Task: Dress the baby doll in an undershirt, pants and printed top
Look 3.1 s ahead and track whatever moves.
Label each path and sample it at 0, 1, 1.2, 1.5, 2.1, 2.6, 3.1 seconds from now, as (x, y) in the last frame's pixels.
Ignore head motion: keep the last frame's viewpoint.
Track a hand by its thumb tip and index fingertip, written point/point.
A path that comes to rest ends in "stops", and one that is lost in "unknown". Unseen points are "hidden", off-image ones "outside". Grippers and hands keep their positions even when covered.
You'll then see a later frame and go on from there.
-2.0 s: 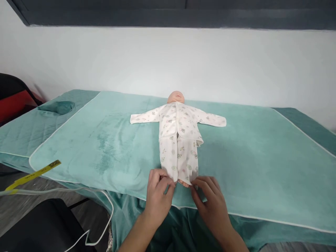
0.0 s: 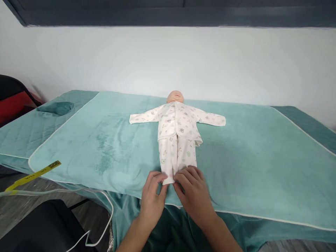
white printed baby pants: (177, 158) (177, 158) (177, 158) (178, 160) (178, 160) (178, 160) (178, 150)
left hand: (165, 181)/(168, 178) (164, 186)/(165, 176) (165, 189)/(167, 179) (163, 191)/(164, 182) (162, 142)/(161, 136) (154, 136)/(156, 132) (168, 121)/(164, 114)
right hand: (176, 181)/(175, 183) (178, 190)/(170, 185) (184, 191)/(179, 182) (197, 177)/(199, 166) (196, 143)/(193, 141) (198, 126)/(200, 123) (188, 117)/(193, 110)

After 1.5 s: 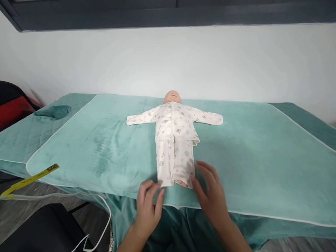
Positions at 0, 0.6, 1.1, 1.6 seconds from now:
white printed baby pants: (174, 160) (174, 160) (174, 160) (175, 150)
white printed baby top: (174, 120) (175, 120) (175, 120) (175, 113)
left hand: (160, 191)/(161, 182) (159, 142)/(158, 137) (151, 136)/(153, 133) (164, 121)/(160, 114)
right hand: (194, 177)/(196, 166) (193, 142)/(190, 141) (195, 125)/(197, 123) (185, 117)/(190, 110)

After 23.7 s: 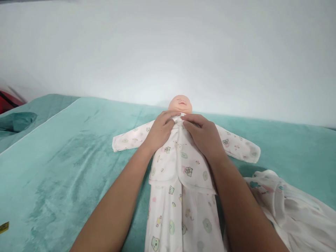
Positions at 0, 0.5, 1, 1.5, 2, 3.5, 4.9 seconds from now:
white printed baby top: (178, 152) (179, 151) (179, 154) (180, 153) (181, 153) (185, 152) (187, 144)
left hand: (171, 122)/(182, 115) (171, 121)/(185, 117) (172, 124)/(180, 129) (174, 124)/(183, 128) (176, 124)/(185, 128) (184, 147)/(182, 143) (149, 133)/(147, 127)
right hand: (188, 123)/(181, 119) (191, 121)/(188, 117) (179, 133)/(188, 138) (187, 137)/(195, 139) (186, 129)/(193, 134) (191, 121)/(197, 129) (215, 117)/(217, 123)

